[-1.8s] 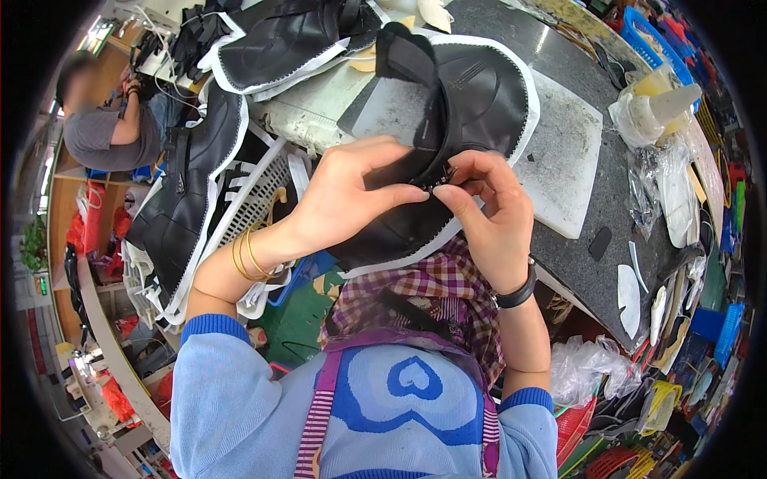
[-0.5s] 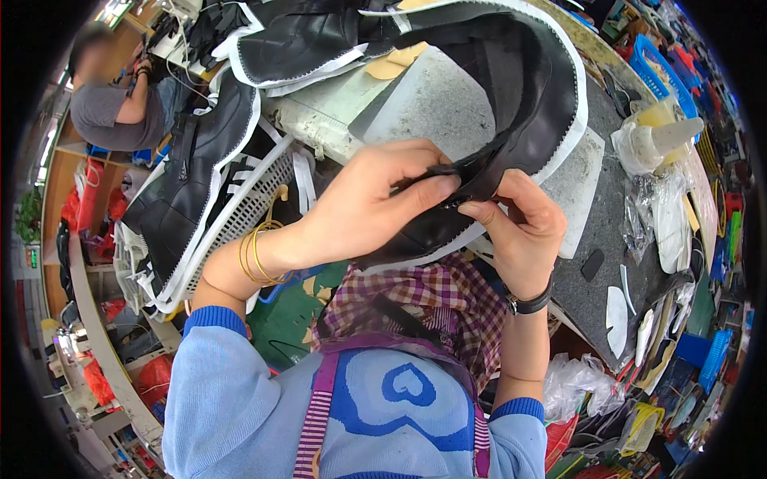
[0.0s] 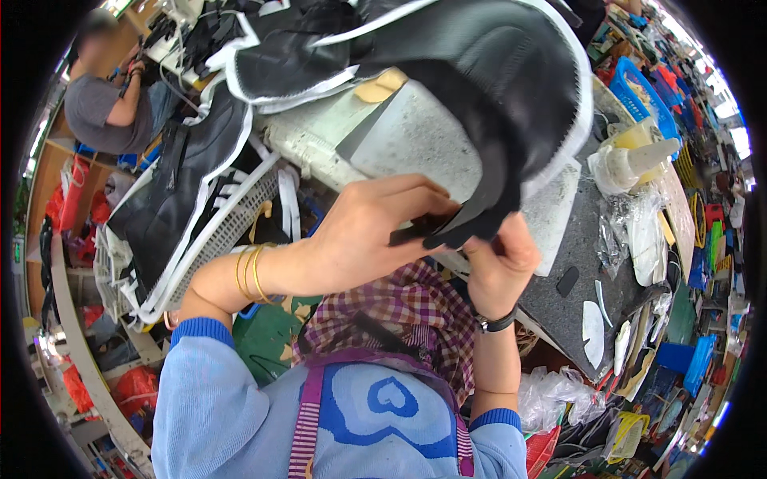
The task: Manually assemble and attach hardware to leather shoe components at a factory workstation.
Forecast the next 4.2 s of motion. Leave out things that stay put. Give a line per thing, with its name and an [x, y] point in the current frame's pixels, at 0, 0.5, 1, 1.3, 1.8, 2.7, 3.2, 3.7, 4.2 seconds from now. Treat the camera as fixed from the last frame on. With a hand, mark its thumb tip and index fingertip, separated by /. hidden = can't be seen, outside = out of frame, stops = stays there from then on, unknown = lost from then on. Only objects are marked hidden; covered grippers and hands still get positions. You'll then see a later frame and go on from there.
black leather boot upper with white edging: [503, 132] [470, 201] [474, 191] [484, 186] [493, 196] [490, 199] [482, 214] [498, 170] [502, 205]
left hand: [430, 241]/[443, 211] [409, 236]/[423, 195] [426, 197]/[437, 176] [397, 181]/[410, 177] [413, 217]/[426, 191] [459, 230]/[446, 219] [471, 235]/[472, 234] [474, 214]/[469, 199] [493, 210]/[491, 223]
right hand: [449, 236]/[464, 223] [486, 259]/[493, 182] [461, 223]/[486, 177] [455, 233]/[486, 182] [446, 249]/[473, 195] [465, 239]/[482, 214] [488, 244]/[513, 200] [490, 231]/[517, 200] [499, 240]/[522, 252]

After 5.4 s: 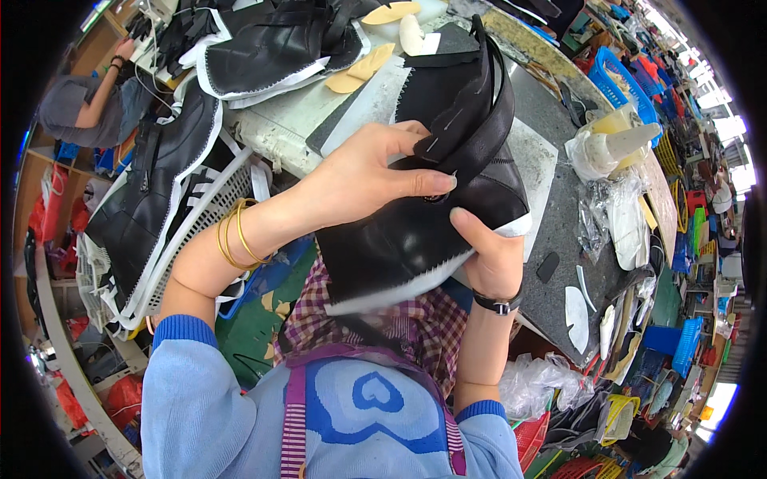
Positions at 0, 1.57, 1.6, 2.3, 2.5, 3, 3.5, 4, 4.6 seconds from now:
black leather boot upper with white edging: [437, 204] [492, 171] [494, 171] [489, 159] [477, 156] [157, 155] [162, 198] stops
small clear plastic hardware bag: hidden hidden hidden hidden hidden [615, 204] [613, 194] [613, 179] [598, 182]
left hand: [450, 185]/[445, 171] [456, 205]/[455, 178] [463, 208]/[461, 181] [445, 211]/[433, 171] [436, 227]/[432, 184] [138, 150]/[135, 154] [187, 97]/[184, 90] [590, 178]/[584, 161] [606, 162]/[599, 167]
right hand: [456, 218]/[465, 175] [467, 208]/[489, 176] [467, 211]/[491, 174] [478, 207]/[494, 177] [455, 210]/[486, 164] [552, 215]/[552, 209] [621, 195]/[620, 192] [634, 177]/[624, 170] [587, 190]/[598, 172]

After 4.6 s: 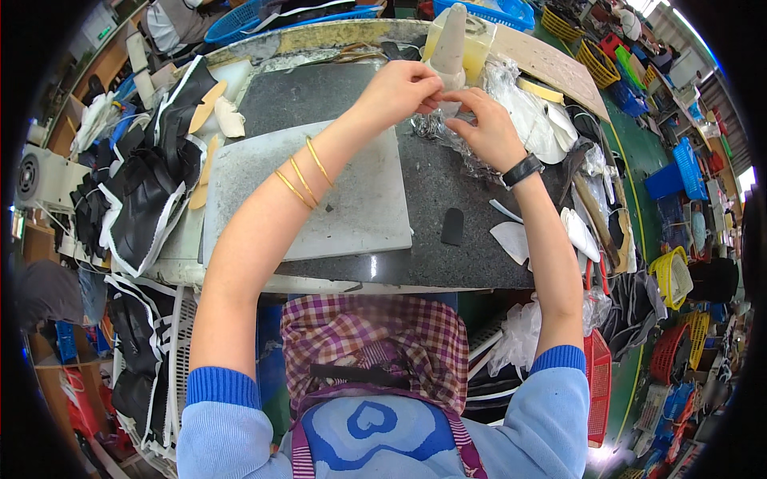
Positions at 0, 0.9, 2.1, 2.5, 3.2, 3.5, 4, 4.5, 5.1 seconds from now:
small clear plastic hardware bag: [439, 113] [444, 99] [367, 332] hidden hidden hidden hidden hidden hidden
small dark metal buckle: hidden [483, 101] [380, 231] [343, 284] [321, 285] [306, 289] [303, 296] [316, 302] [317, 317]
left hand: [441, 84]/[443, 94] [430, 105]/[422, 96] [358, 335]/[360, 316] [328, 296]/[333, 278] [316, 321]/[301, 292] [304, 315]/[285, 295] [289, 324]/[282, 306] [295, 320]/[296, 308] [302, 341]/[300, 329]
right hand: [447, 124]/[446, 99] [487, 100]/[486, 94] [396, 227]/[372, 220] [351, 283]/[349, 264] [325, 290]/[322, 273] [312, 298]/[298, 266] [323, 305]/[309, 299] [338, 324]/[336, 318] [336, 326]/[340, 322]

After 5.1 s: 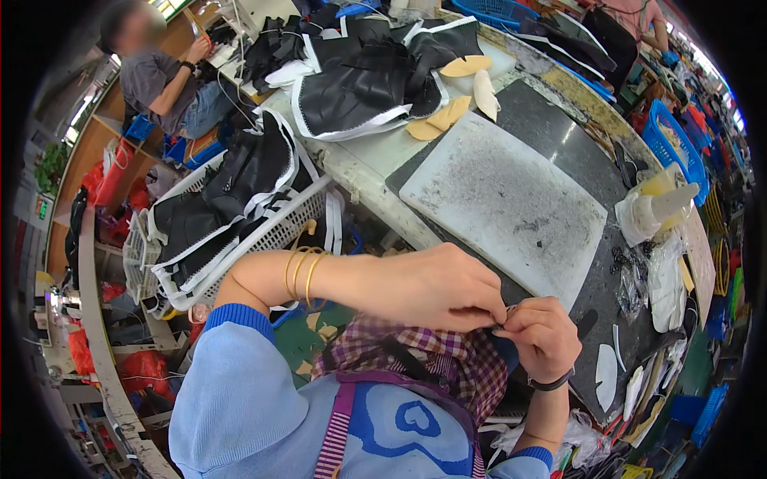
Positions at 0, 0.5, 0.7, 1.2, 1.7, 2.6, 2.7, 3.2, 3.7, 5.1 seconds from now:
black leather boot upper with white edging: [357, 86] [354, 91] [353, 100] [490, 165] [480, 237] [482, 240] [482, 240] [490, 231] [504, 224] [560, 225]
small dark metal buckle: [503, 319] [515, 278] [530, 288] [560, 275] [497, 236] [495, 236] [494, 236] [501, 234] [520, 225] [514, 254]
left hand: [482, 329]/[489, 319] [352, 45]/[370, 27] [348, 59]/[351, 48] [532, 97]/[517, 91] [471, 217]/[479, 209] [468, 232]/[475, 213] [477, 235]/[478, 218] [483, 231]/[457, 229] [497, 227]/[470, 226] [519, 233]/[511, 247]
right hand: [499, 333]/[516, 335] [518, 286]/[533, 279] [532, 296]/[542, 289] [566, 279]/[589, 260] [497, 244]/[511, 228] [500, 242]/[509, 231] [500, 240]/[508, 229] [507, 239]/[515, 230] [521, 235]/[536, 226] [528, 262]/[539, 250]

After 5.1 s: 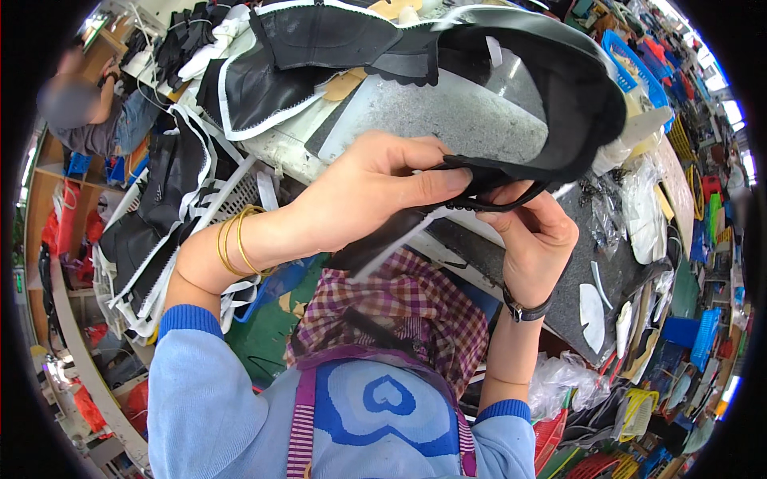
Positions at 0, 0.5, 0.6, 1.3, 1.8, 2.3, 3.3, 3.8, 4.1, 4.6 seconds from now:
black leather boot upper with white edging: [515, 162] [530, 166] [493, 124] [510, 184] [520, 202] [537, 211] [507, 208] [159, 109] [160, 222] [157, 226]
small dark metal buckle: [461, 205] [450, 206] [447, 206] [431, 208] [430, 215] [429, 224] hidden hidden hidden hidden
left hand: [460, 180]/[455, 197] [461, 232]/[454, 206] [462, 229]/[452, 189] [426, 207]/[433, 196] [424, 222]/[431, 195] [427, 239]/[433, 201] [406, 240]/[403, 201] [120, 113]/[126, 112] [162, 186]/[148, 187] [377, 143]/[384, 130]
right hand: [481, 211]/[492, 196] [478, 214]/[496, 206] [468, 204]/[487, 201] [446, 219]/[455, 193] [428, 231]/[418, 203] [437, 232]/[426, 209] [405, 244]/[402, 217] [441, 228]/[442, 204] [593, 196]/[590, 186] [602, 205]/[601, 194]

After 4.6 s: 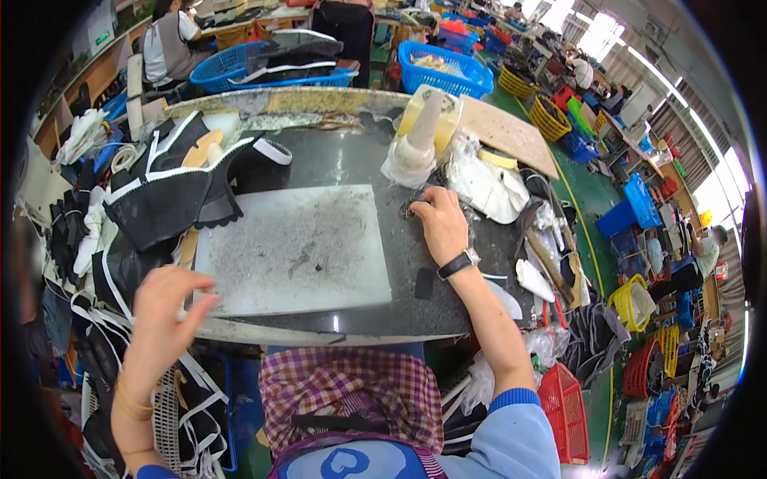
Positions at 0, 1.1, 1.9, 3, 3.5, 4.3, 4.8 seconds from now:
black leather boot upper with white edging: [186, 194] [186, 194] [186, 194] [186, 194] [186, 194] [186, 194] [209, 193]
small dark metal buckle: [411, 210] hidden [320, 331] [300, 332] [306, 322] [289, 324] [289, 307]
left hand: [207, 297]/[204, 287] [293, 372]/[302, 362] [299, 344]/[303, 331] [290, 337]/[292, 329] [293, 336]/[295, 322] [276, 344]/[268, 330] [167, 210]/[169, 196]
right hand: [425, 209]/[419, 201] [325, 362]/[312, 353] [339, 341]/[331, 332] [308, 328]/[306, 321] [309, 328]/[301, 295] [289, 334]/[290, 303] [293, 317]/[288, 286]

